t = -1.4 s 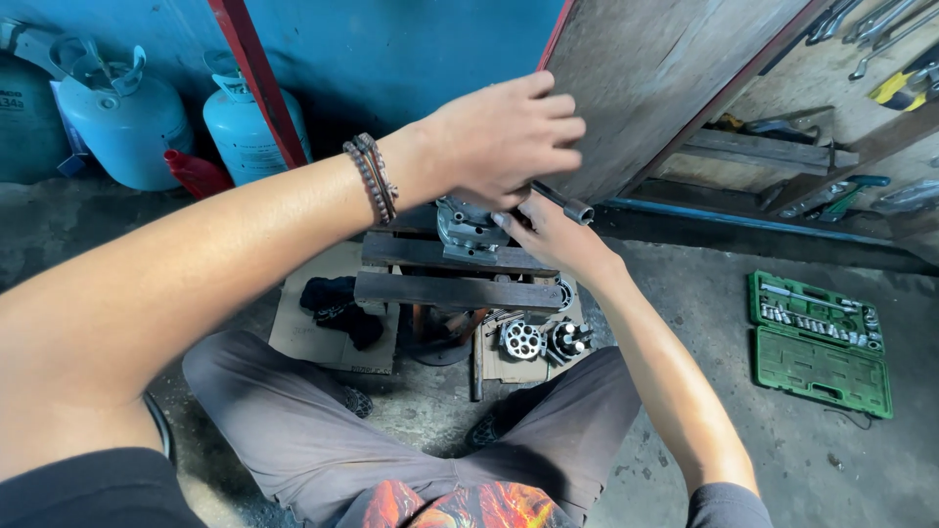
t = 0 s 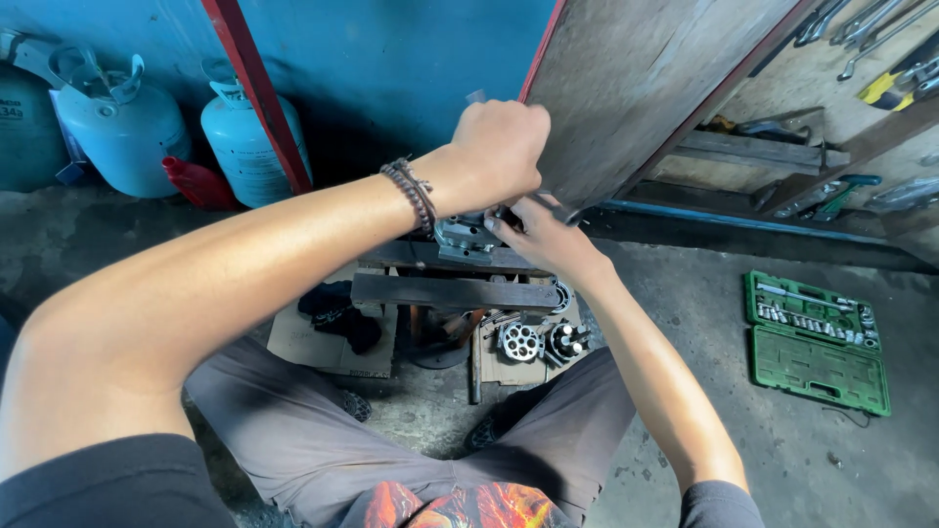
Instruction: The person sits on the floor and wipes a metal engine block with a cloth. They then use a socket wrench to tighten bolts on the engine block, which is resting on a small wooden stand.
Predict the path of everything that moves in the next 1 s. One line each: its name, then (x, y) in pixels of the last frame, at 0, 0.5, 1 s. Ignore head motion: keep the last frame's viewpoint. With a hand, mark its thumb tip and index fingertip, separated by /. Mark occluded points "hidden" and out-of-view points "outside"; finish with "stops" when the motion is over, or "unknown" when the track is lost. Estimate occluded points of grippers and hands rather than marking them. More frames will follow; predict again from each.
left hand: (524, 164)/(521, 141) (537, 203)/(517, 180) (523, 161)/(508, 156)

